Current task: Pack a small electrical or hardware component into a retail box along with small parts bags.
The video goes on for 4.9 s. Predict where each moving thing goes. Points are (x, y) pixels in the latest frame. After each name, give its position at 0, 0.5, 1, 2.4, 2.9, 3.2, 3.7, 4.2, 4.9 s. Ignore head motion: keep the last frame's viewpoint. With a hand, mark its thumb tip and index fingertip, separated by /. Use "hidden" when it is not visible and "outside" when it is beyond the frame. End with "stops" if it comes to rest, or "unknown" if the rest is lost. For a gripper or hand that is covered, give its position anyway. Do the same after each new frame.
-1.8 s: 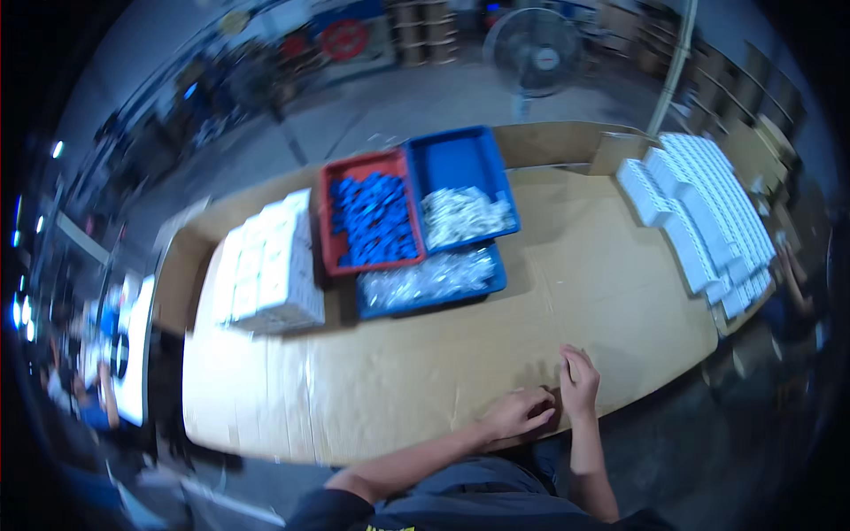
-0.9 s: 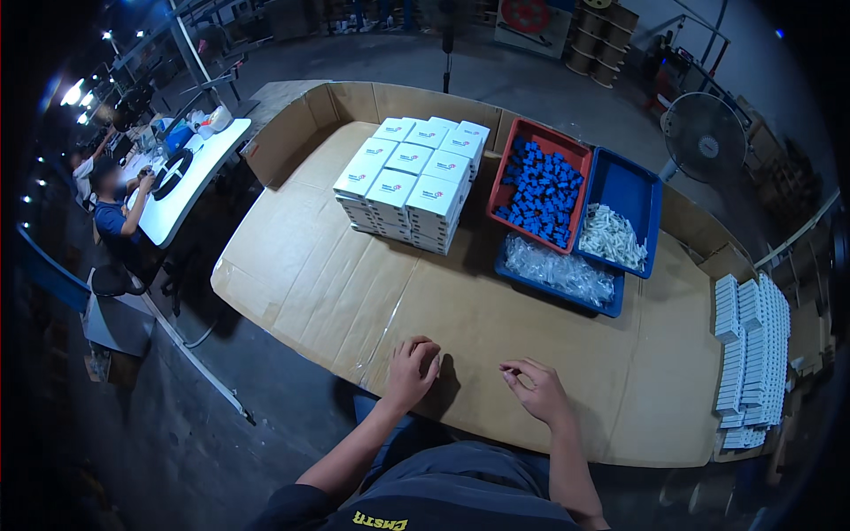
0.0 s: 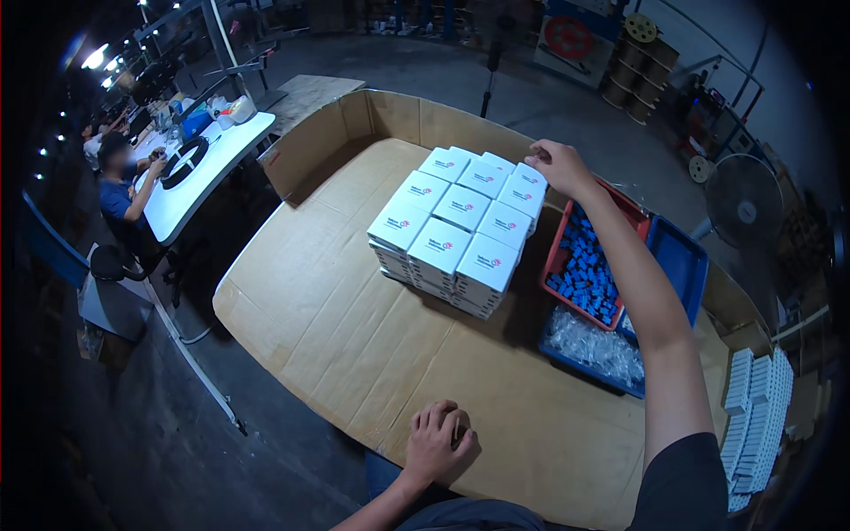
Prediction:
white plastic outlet box base: hidden (494, 164) (510, 134) (531, 484) (521, 498) (522, 505) (518, 506) (513, 494) (507, 493)
white square outlet box lid with logo: (498, 161) (494, 160) (512, 127) (540, 489) (529, 502) (529, 509) (524, 509) (520, 497) (514, 495)
left hand: (469, 433)/(460, 413) (474, 439)/(461, 419) (474, 437)/(461, 417) (535, 477)/(543, 470) (521, 491)/(532, 486) (523, 498)/(532, 491) (518, 499)/(524, 495) (513, 487)/(519, 479) (506, 486)/(514, 480)
right hand: (527, 157)/(533, 147) (487, 173)/(505, 171) (505, 138)/(520, 127) (523, 513)/(558, 470) (515, 527)/(536, 485) outside/(540, 492) outside/(533, 495) (515, 523)/(527, 484) (515, 523)/(520, 481)

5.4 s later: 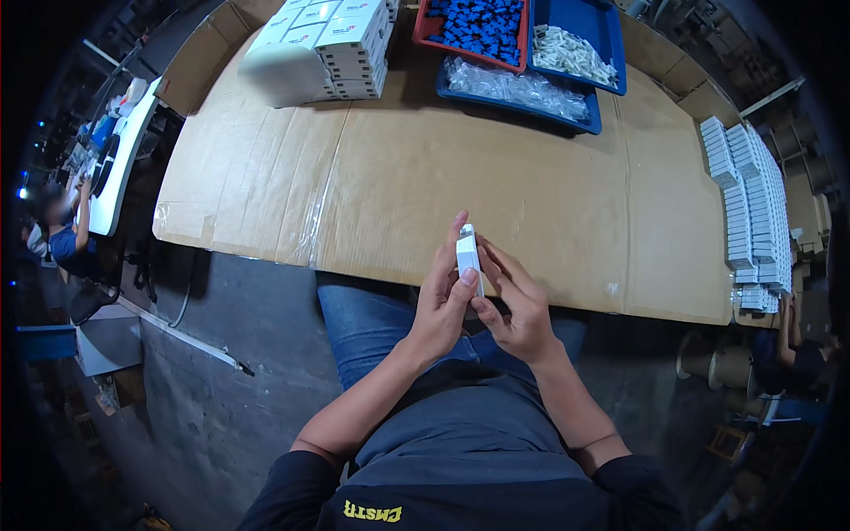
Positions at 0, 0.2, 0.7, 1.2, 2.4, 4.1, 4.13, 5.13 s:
white plastic outlet box base: (466, 259) (462, 265) (456, 278) (466, 276) (457, 288) (490, 264) (487, 263) (450, 258)
white square outlet box lid with logo: (475, 259) (474, 265) (469, 277) (475, 276) (471, 284) (503, 256) (500, 255) (458, 254)
left hand: (474, 269)/(459, 216) (470, 286)/(456, 228) (460, 305)/(450, 244) (483, 322)/(445, 225) (462, 322)/(449, 247) (502, 289)/(472, 235) (500, 286)/(468, 233) (448, 251)/(466, 260)
right hand: (468, 303)/(480, 249) (467, 307)/(477, 256) (469, 316)/(472, 265) (468, 288)/(468, 250) (472, 304)/(464, 266) (547, 278)/(489, 236) (544, 275)/(486, 236) (469, 287)/(468, 252)

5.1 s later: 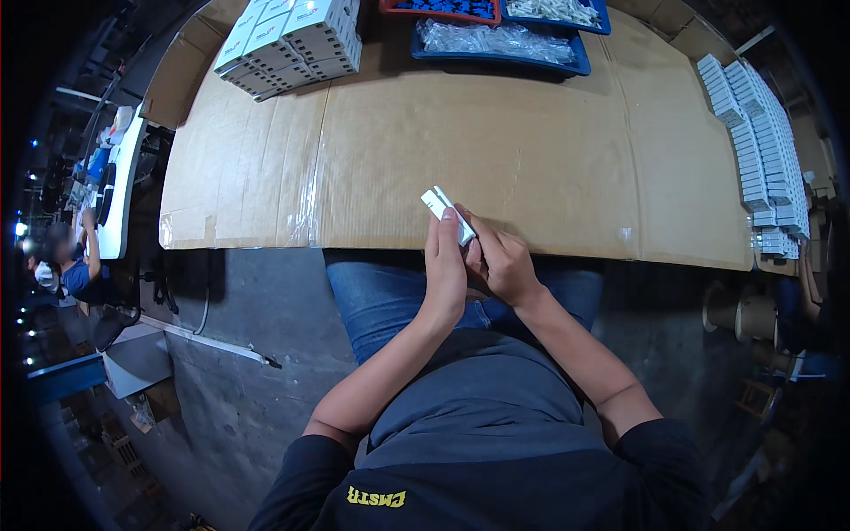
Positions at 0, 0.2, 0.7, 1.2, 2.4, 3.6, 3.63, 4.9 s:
white plastic outlet box base: (446, 218) (446, 220) (441, 228) (442, 232) (466, 216) (461, 242) (461, 242) (446, 222)
white square outlet box lid with logo: (454, 212) (455, 214) (452, 223) (451, 227) (476, 214) (472, 240) (472, 239) (459, 220)
left hand: (443, 210)/(464, 218) (442, 212)/(464, 223) (438, 222)/(460, 231) (439, 227)/(460, 234) (478, 258)/(444, 187) (488, 298)/(445, 192) (488, 301)/(445, 193) (437, 229)/(447, 192)
right hand: (470, 245)/(464, 209) (471, 248)/(466, 211) (467, 255)/(464, 217) (466, 259)/(464, 221) (477, 252)/(476, 211) (463, 243)/(464, 203) (462, 244)/(463, 204) (469, 288)/(477, 214)

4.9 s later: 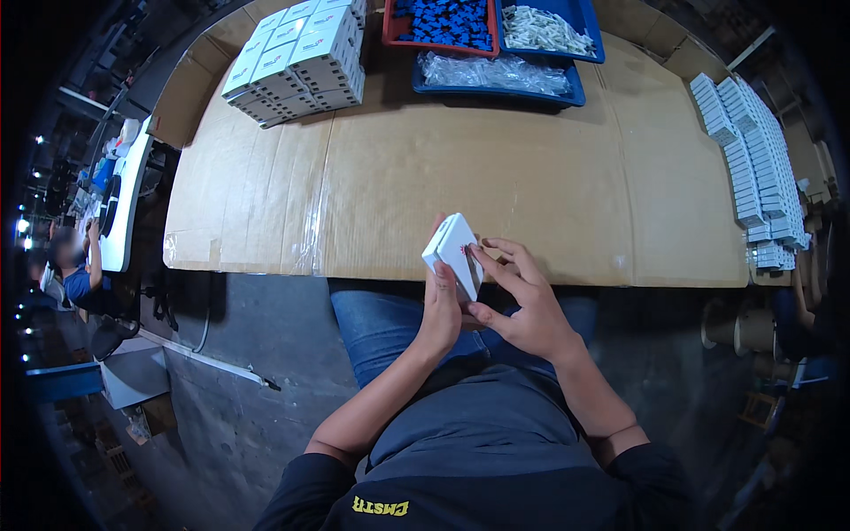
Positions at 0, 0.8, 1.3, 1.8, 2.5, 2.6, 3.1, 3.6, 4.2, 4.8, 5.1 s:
white plastic outlet box base: (446, 255) (482, 255) (449, 253) (456, 252) (461, 255) (460, 256) (469, 260) (456, 255) (458, 270) (459, 271) (452, 277)
white square outlet box lid with logo: (458, 254) (493, 251) (461, 252) (466, 248) (472, 252) (471, 252) (480, 258) (466, 255) (471, 273) (469, 271) (462, 276)
left hand: (438, 263)/(447, 225) (495, 285)/(469, 235) (449, 254)/(472, 251) (460, 249)/(471, 241) (465, 257)/(472, 246) (471, 263)/(447, 223) (477, 278)/(455, 219) (453, 274)/(450, 224) (453, 294)/(448, 223) (466, 300)/(441, 228) (470, 314)/(439, 235)
right hand: (467, 318)/(475, 248) (536, 268)/(485, 225) (477, 287)/(476, 248) (479, 280)/(474, 246) (491, 284)/(485, 246) (496, 279)/(485, 241) (479, 276)/(486, 234) (470, 294)/(473, 248) (488, 262)/(466, 270) (472, 261)/(454, 260) (457, 279)/(451, 252)

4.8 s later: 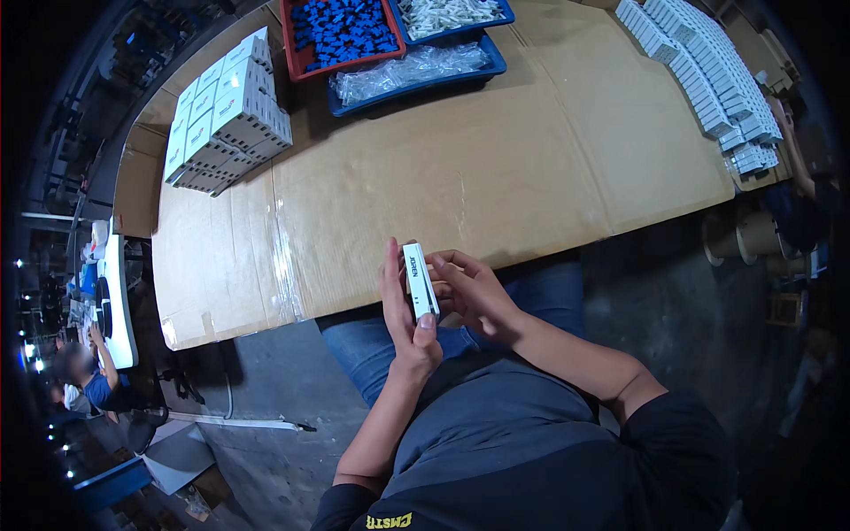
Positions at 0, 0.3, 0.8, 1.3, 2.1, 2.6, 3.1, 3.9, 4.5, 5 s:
white plastic outlet box base: (418, 281) (416, 289) (417, 297) (394, 280) (431, 277) (407, 267) (401, 266) (401, 276) (395, 283) (408, 248)
white square outlet box lid with logo: (429, 279) (426, 284) (429, 288) (408, 273) (448, 267) (420, 257) (414, 257) (414, 265) (410, 267) (467, 202)
left hand: (429, 310)/(394, 243) (439, 321)/(393, 251) (432, 316)/(405, 262) (385, 290)/(387, 247) (415, 272)/(455, 263) (404, 265)/(411, 247) (407, 262)/(416, 251) (406, 271)/(423, 266) (406, 281)/(389, 244) (424, 264)/(378, 218)
right hand: (435, 264)/(420, 267) (420, 289)/(411, 263) (428, 295)/(415, 295) (431, 313)/(425, 249) (454, 321)/(434, 241) (451, 271)/(430, 237) (436, 282)/(426, 253) (442, 288)/(426, 258) (430, 301)/(416, 257) (484, 186)/(475, 192)

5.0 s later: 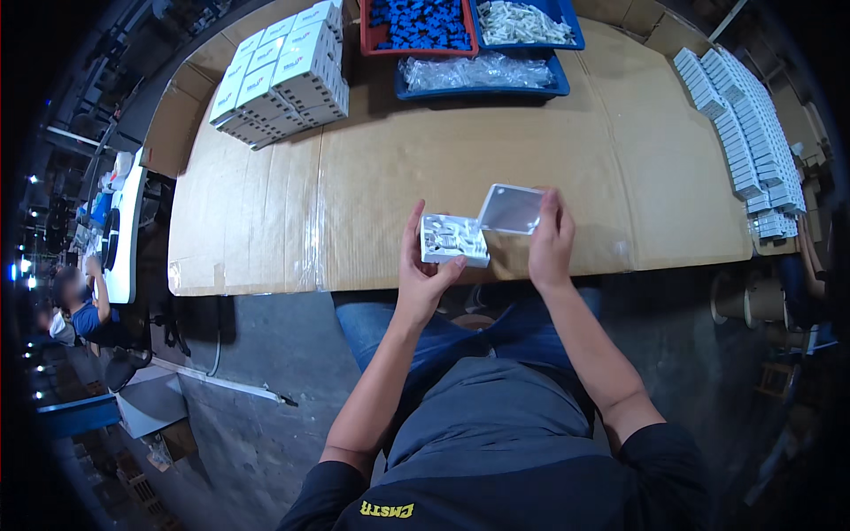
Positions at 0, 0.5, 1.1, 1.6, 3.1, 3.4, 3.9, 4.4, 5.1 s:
white plastic outlet box base: (453, 240) (426, 210) (432, 203) (444, 185) stops
white square outlet box lid with logo: (513, 210) (511, 183) (525, 229) (524, 195) (521, 185) stops
small clear plastic parts bag: (452, 242) (425, 215) (432, 214) (444, 201) (480, 171) (474, 172) (478, 180) (483, 180) (466, 176)
left hand: (463, 259)/(423, 206) (443, 242)/(396, 205) (434, 245)/(429, 226) (440, 226)/(434, 218) (471, 168)/(476, 171) (461, 168)/(468, 175) (443, 176)/(458, 183) (457, 188)/(465, 187) (466, 199)/(466, 191)
right hand: (532, 198)/(521, 202) (506, 176)/(514, 160) (525, 251)/(521, 235) (527, 214)/(522, 201) (511, 169)/(505, 166) (499, 165)/(493, 170) (496, 165)/(486, 174) (502, 164)/(493, 177) (474, 194)/(473, 186)

